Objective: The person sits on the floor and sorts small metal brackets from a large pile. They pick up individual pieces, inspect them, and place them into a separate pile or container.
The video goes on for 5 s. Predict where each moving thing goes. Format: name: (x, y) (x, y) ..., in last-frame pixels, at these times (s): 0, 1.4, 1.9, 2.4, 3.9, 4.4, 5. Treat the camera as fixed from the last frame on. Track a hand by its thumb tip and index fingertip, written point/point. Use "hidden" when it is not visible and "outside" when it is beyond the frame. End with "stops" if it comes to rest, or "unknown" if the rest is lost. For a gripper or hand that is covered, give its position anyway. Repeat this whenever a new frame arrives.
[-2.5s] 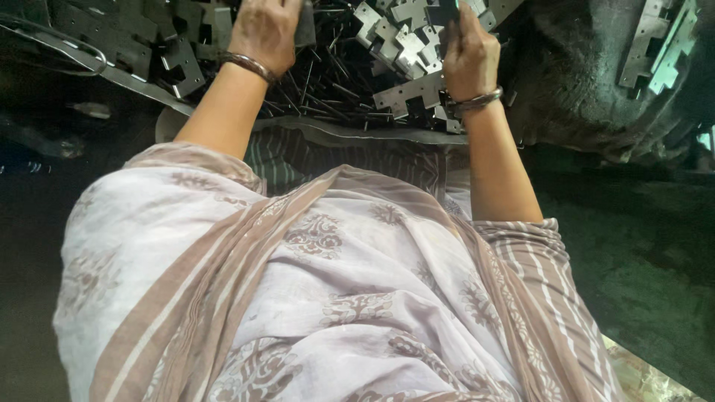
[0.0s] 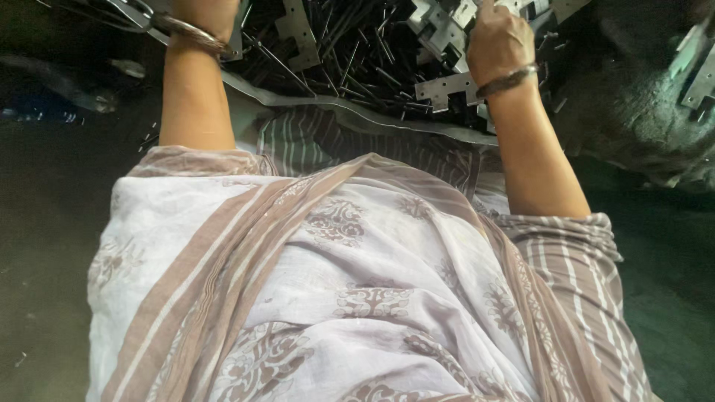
notched metal hinge plate: hidden hidden (318, 40) (305, 21) hidden hidden hidden
notched metal hinge plate: hidden hidden hidden hidden (205, 29) outside (306, 11)
left hand: (271, 18)/(268, 7) (294, 35)/outside (320, 33)/(331, 29) outside/(343, 4) (219, 76)/(195, 38) outside (316, 12)/outside
right hand: (487, 26)/(493, 18) (524, 64)/(527, 62) unknown

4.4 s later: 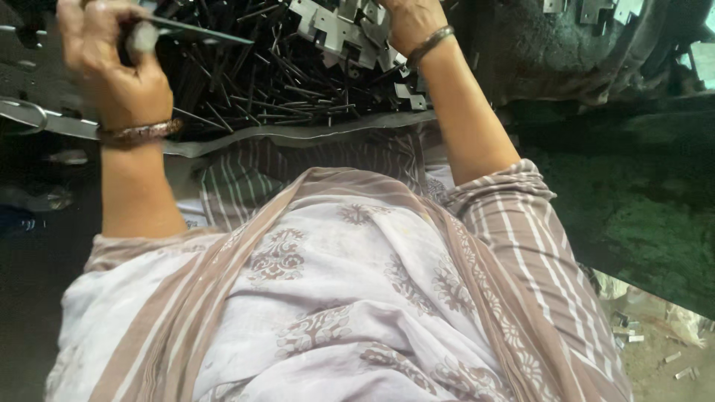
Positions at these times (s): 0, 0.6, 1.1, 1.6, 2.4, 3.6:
notched metal hinge plate: (192, 30) (210, 52) (208, 59) (205, 67) (292, 78) hidden
left hand: (140, 41)/(131, 30) (220, 50)/(202, 11) (231, 77)/(216, 38) (222, 41)/(226, 36) (264, 34)/(299, 25) (211, 57)/(236, 62)
right hand: (396, 14)/(388, 4) outside (425, 2)/outside outside (312, 94)/(278, 63) outside

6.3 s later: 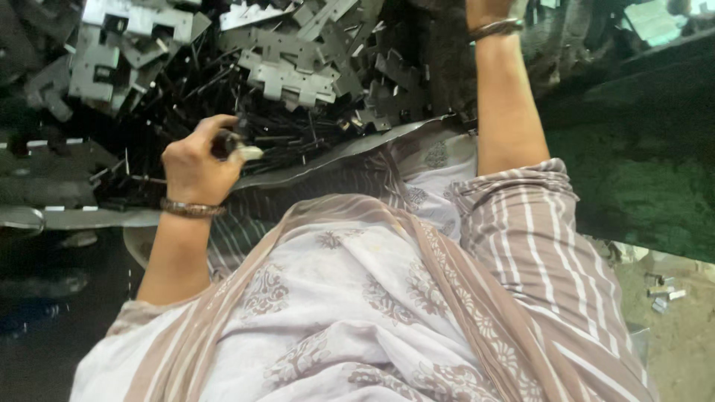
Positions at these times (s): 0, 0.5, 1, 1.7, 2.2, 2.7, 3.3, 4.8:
notched metal hinge plate: (239, 128) (257, 114) hidden hidden hidden hidden hidden hidden
notched metal hinge plate: hidden hidden (367, 54) (347, 32) (293, 72) outside outside hidden
notched metal hinge plate: hidden hidden hidden (152, 118) (277, 80) hidden hidden hidden
notched metal hinge plate: hidden hidden hidden hidden hidden hidden (172, 79) (353, 12)
left hand: (256, 149)/(234, 122) (264, 133)/(257, 112) (200, 83)/(181, 82) (142, 88)/(145, 77) (266, 75)/(268, 53) (98, 100)/(112, 88) (140, 76)/(159, 63) (221, 97)/(174, 58)

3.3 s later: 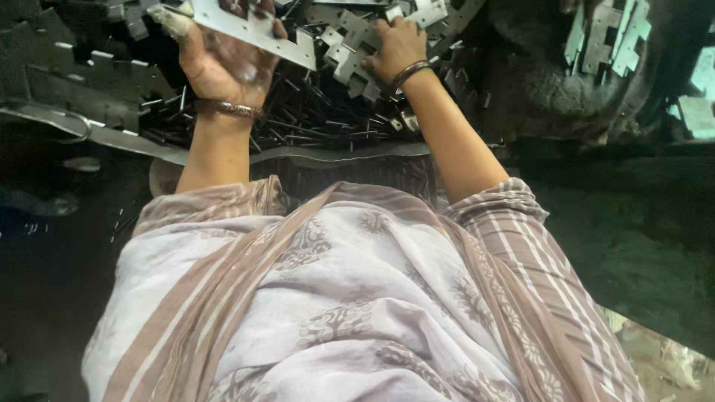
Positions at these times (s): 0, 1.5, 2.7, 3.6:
notched metal hinge plate: (250, 31) (435, 24) hidden hidden
notched metal hinge plate: hidden hidden outside (392, 32)
left hand: (223, 18)/(242, 12) (276, 65)/(243, 13) outside (271, 33)/(263, 11)
right hand: (368, 60)/(380, 26) (452, 45)/(441, 17) (414, 32)/(404, 20) (398, 63)/(399, 36)

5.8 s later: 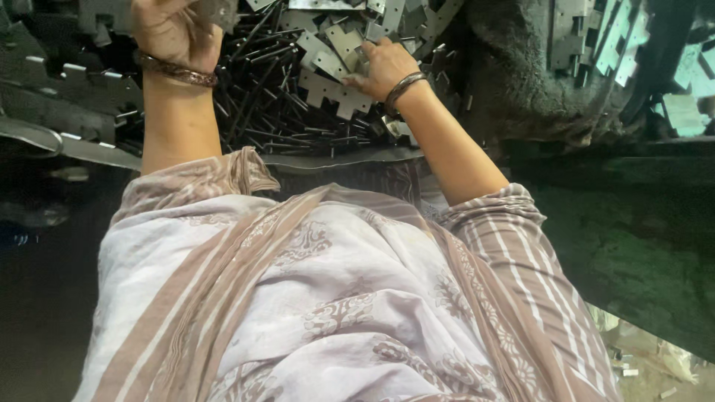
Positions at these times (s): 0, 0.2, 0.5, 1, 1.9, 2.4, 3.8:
notched metal hinge plate: hidden hidden (272, 54) (282, 77) hidden hidden hidden
notched metal hinge plate: (378, 39) (368, 48) (373, 50) (425, 37) outside (553, 17) hidden
right hand: (353, 79)/(371, 46) (363, 74)/(381, 36) (391, 65)/(392, 46) (433, 25)/(427, 18) outside (429, 2)/outside (400, 31)/outside

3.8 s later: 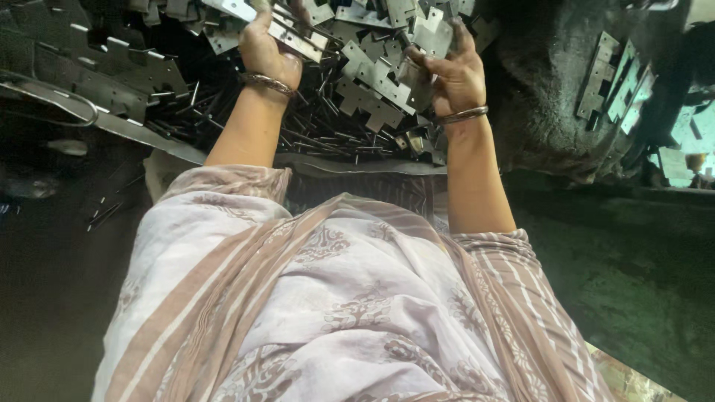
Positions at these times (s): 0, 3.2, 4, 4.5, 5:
notched metal hinge plate: hidden (315, 63) (216, 53) (277, 69) (292, 94)
left hand: (271, 0)/outside (296, 76)/(297, 62) (220, 27)/(226, 24) (295, 59)/(296, 43) (298, 82)/(310, 66)
right hand: (432, 57)/(451, 21) (574, 54)/(582, 60) unknown

